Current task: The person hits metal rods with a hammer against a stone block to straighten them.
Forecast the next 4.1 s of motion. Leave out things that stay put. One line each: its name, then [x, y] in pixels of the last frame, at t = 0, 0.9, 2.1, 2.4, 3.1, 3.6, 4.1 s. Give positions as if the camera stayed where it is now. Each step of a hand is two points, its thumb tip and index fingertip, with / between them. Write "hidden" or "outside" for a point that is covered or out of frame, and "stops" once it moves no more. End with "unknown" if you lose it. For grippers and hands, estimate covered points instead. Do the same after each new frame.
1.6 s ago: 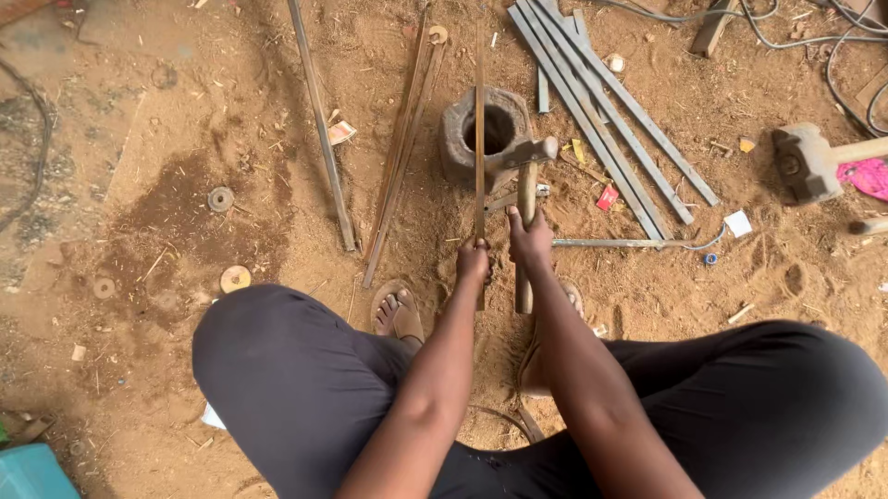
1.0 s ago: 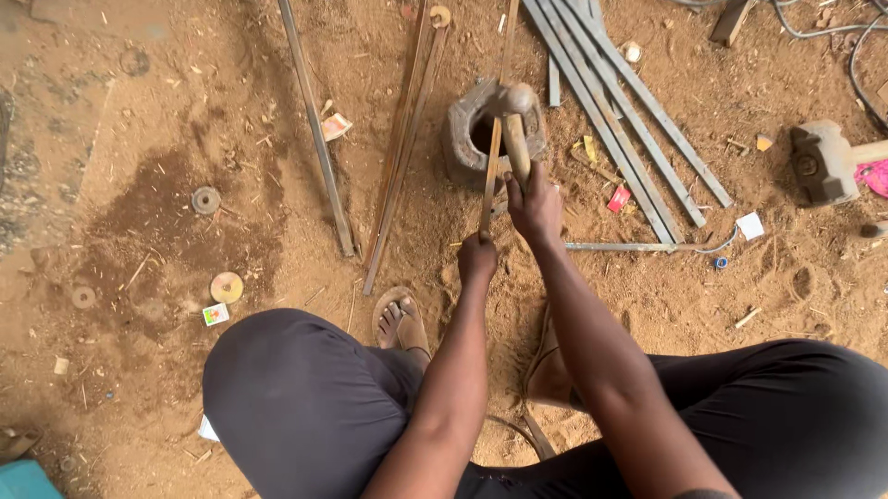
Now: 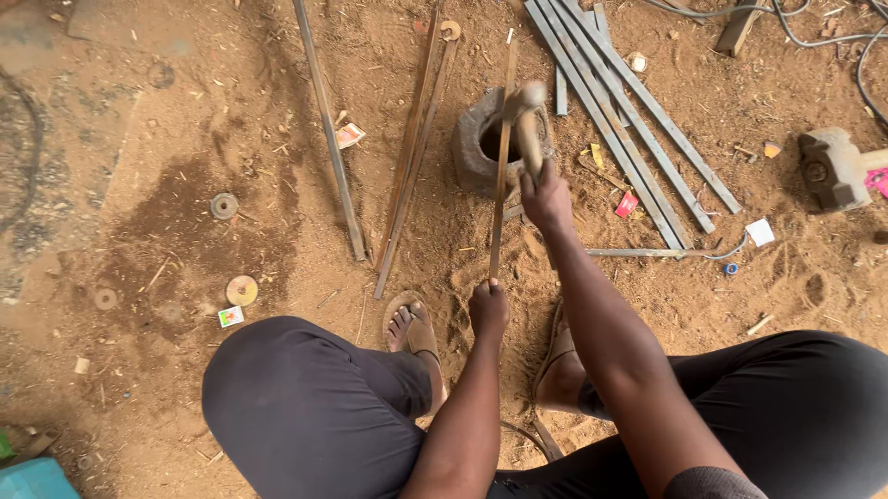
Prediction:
ball-peen hammer with wooden handle: [531, 146] [539, 132] [542, 177] [546, 182] [552, 177] [544, 179] [517, 147]
rusty flat metal rod: [502, 169] [499, 244] [496, 179] [516, 162] [520, 142] [498, 120] [491, 133]
left hand: [491, 280]/[497, 291] [486, 346]/[494, 356] [481, 278]/[486, 289] [520, 171]/[534, 186] [518, 146]/[535, 154] [477, 212]/[485, 241] [479, 224]/[491, 251]
right hand: [525, 171]/[535, 169] [529, 137]/[537, 146] [532, 193]/[545, 195] [543, 202]/[555, 203] [546, 203]/[558, 204] [537, 200]/[544, 207] [514, 170]/[524, 166]

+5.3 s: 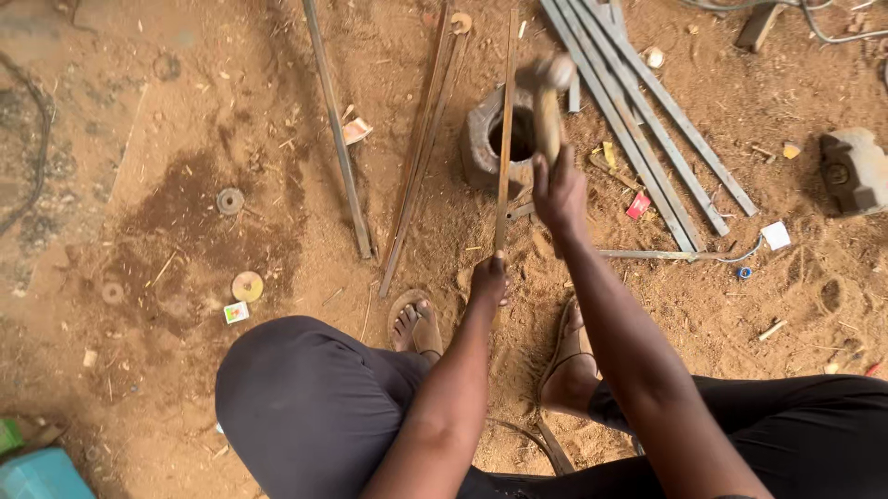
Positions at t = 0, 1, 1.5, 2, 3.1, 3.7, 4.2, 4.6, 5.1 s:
ball-peen hammer with wooden handle: [549, 136] [551, 158] [550, 135] [551, 121] [553, 186] [559, 155] [552, 130] [549, 125] [560, 141]
rusty flat metal rod: [505, 146] [513, 121] [513, 165] [510, 200] [533, 129] [503, 153] [512, 168] [510, 210] [514, 233]
left hand: [498, 252]/[511, 272] [494, 220]/[500, 243] [493, 269]/[503, 294] [494, 299]/[500, 326] [526, 117]/[545, 143] [490, 253]/[490, 266] [498, 288]/[500, 293] [500, 314]/[502, 320] [500, 335]/[498, 343]
right hand: [542, 158]/[551, 155] [544, 177]/[551, 184] [543, 156]/[555, 156] [546, 145]/[557, 143] [544, 197]/[564, 187] [548, 184]/[564, 177] [547, 158]/[557, 147] [543, 146]/[558, 140] [553, 151]/[564, 149]

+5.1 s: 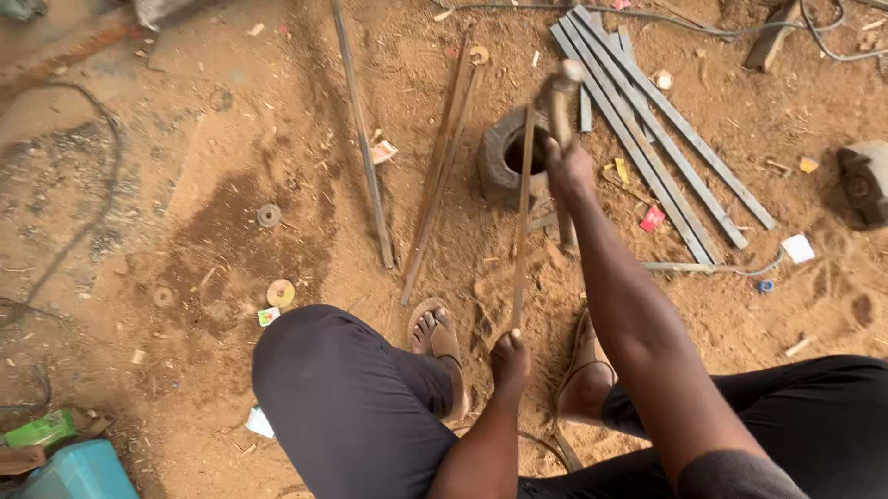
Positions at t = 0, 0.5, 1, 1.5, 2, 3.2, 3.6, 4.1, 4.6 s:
ball-peen hammer with wooden handle: [561, 136] [572, 165] [573, 168] [593, 176] [612, 142] [566, 183] [563, 179] [555, 134] [557, 132]
rusty flat metal rod: [523, 229] [529, 169] [523, 143] [527, 197] [522, 171] [523, 116] [513, 141] [523, 175] [529, 215]
left hand: [511, 328]/[511, 338] [527, 175]/[550, 191] [513, 141]/[536, 160] [552, 263]/[562, 274] [462, 125]/[442, 108] [515, 118]/[548, 123] [521, 199]/[535, 214] [522, 277]/[534, 299] [526, 312]/[537, 330]
right hand: [553, 145]/[566, 144] [562, 181]/[572, 185] [561, 182]/[576, 185] [585, 183]/[587, 193] [606, 144]/[598, 162] [556, 193]/[567, 204] [553, 192]/[558, 204] [555, 152]/[564, 156] [550, 152]/[561, 155]

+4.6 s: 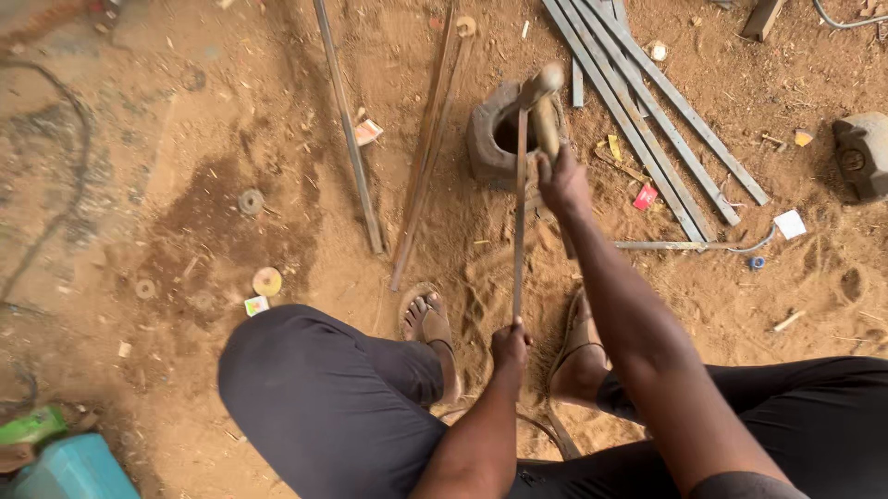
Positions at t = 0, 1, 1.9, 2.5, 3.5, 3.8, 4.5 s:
ball-peen hammer with wooden handle: [549, 139] [552, 95] [560, 81] [569, 147] [570, 159] [566, 160] [568, 170]
rusty flat metal rod: [520, 222] [515, 232] [517, 248] [518, 215] [536, 139] [531, 140] [524, 151]
left hand: [516, 322]/[527, 341] [507, 333]/[518, 353] [509, 328]/[526, 345] [509, 307]/[520, 333] [530, 145]/[549, 156] [505, 148]/[543, 168] [516, 250]/[518, 252]
right hand: [542, 159]/[553, 162] [545, 110]/[551, 118] [554, 105]/[563, 116] [559, 161]/[572, 168] [578, 174]/[564, 186] [562, 177]/[561, 182] [561, 184]/[568, 192]

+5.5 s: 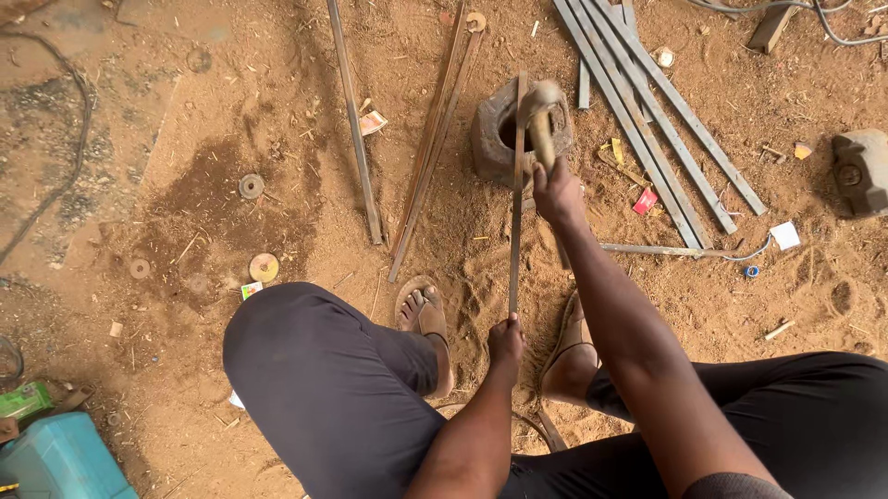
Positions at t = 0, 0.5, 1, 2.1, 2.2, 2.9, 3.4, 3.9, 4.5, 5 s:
ball-peen hammer with wooden handle: [544, 150] [557, 137] [570, 188] [564, 186] [565, 188] [545, 158] [547, 128] [569, 164] [567, 176] [569, 182]
rusty flat metal rod: [518, 205] [517, 233] [533, 201] [540, 185] [533, 208] [517, 193] [517, 224] [519, 228] [526, 147] [533, 152]
left hand: [511, 315]/[523, 333] [512, 338]/[523, 356] [533, 241]/[543, 259] [544, 189]/[560, 207] [536, 224]/[551, 247] [510, 301]/[520, 321] [511, 324]/[521, 343] [510, 324]/[514, 335] [511, 160]/[538, 175] [524, 155]/[545, 178]
right hand: [542, 159]/[550, 166] [549, 142]/[557, 153] [563, 203]/[573, 211] [563, 204]/[565, 208] [558, 205]/[568, 212] [542, 178]/[553, 180] [544, 147]/[553, 150] [559, 171]/[566, 187] [563, 196]/[570, 196] [566, 202]/[572, 207]

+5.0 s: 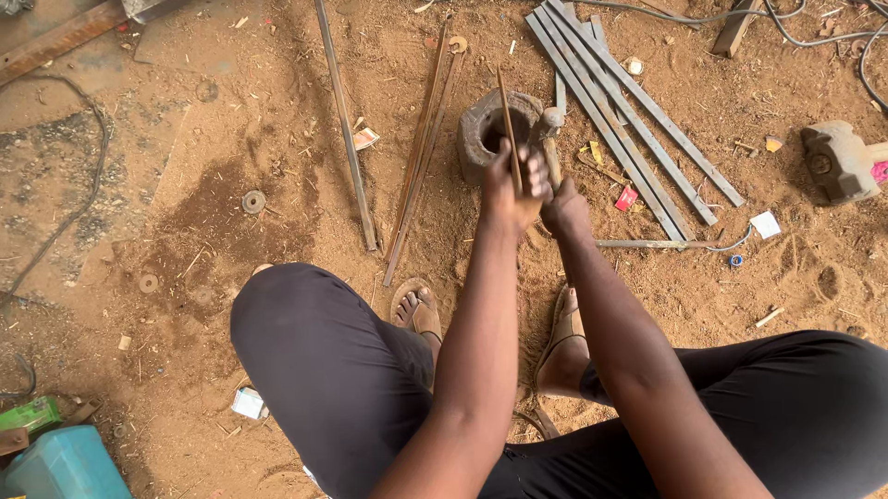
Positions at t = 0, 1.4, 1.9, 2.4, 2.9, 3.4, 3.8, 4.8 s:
ball-peen hammer with wooden handle: [552, 169] [554, 139] [553, 164] [549, 163] [555, 158] [552, 162] [553, 169] [554, 83]
rusty flat metal rod: [511, 134] [510, 172] [503, 130] [508, 102] [509, 77] [510, 84] [503, 122] [501, 133]
left hand: [503, 139]/[523, 156] [505, 274]/[498, 276] [497, 141]/[518, 149] [502, 107]/[522, 121] [484, 79]/[521, 97] [500, 83]/[527, 104] [492, 213]/[481, 201] [477, 230]/[472, 228]
right hand: [550, 189]/[557, 193] [547, 150]/[556, 156] [548, 175]/[560, 187] [540, 171]/[559, 176] [548, 167]/[559, 178] [543, 170]/[558, 181] [544, 176]/[553, 183] [544, 113]/[547, 112]

